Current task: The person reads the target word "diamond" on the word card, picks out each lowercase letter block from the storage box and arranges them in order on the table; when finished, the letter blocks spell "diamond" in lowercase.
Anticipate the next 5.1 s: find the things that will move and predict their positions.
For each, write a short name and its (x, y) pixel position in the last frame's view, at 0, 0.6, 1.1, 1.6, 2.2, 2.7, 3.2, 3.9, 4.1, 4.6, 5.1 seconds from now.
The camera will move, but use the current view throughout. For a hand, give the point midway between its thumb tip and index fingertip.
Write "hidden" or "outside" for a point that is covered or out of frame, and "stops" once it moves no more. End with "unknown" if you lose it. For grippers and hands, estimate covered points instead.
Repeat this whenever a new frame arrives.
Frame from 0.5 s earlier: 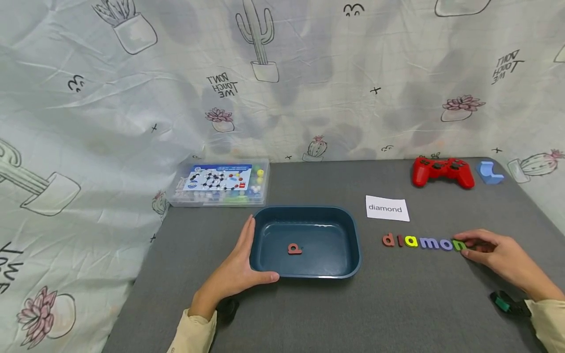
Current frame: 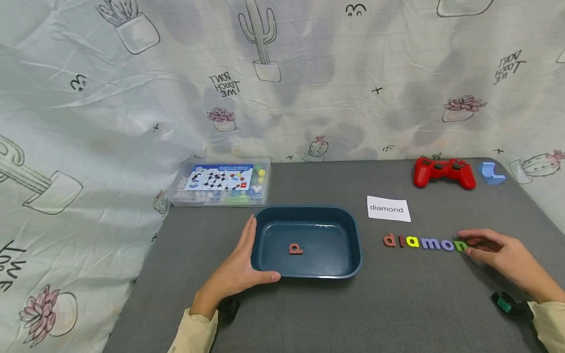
reddish-brown letter d block: (296, 249) (296, 249) (296, 249) (296, 249) (296, 249) (296, 249) (296, 249) (296, 250) (297, 249) (299, 233) (301, 216)
right hand: (461, 243) (444, 200) (399, 174) (330, 176) (284, 207) (278, 229) (282, 248) (292, 258) (293, 257) (288, 241) (293, 211)

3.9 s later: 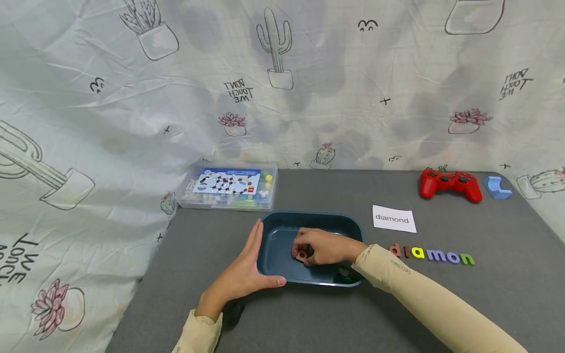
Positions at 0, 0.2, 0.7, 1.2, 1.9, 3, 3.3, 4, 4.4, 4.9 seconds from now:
reddish-brown letter d block: (302, 255) (302, 254) (305, 238) (308, 221) (361, 206) (370, 220) (373, 223) (393, 232) (415, 241) (442, 247)
right hand: (297, 263) (299, 262) (294, 246) (301, 216) (358, 199) (365, 215) (368, 219) (392, 232) (413, 240) (438, 247)

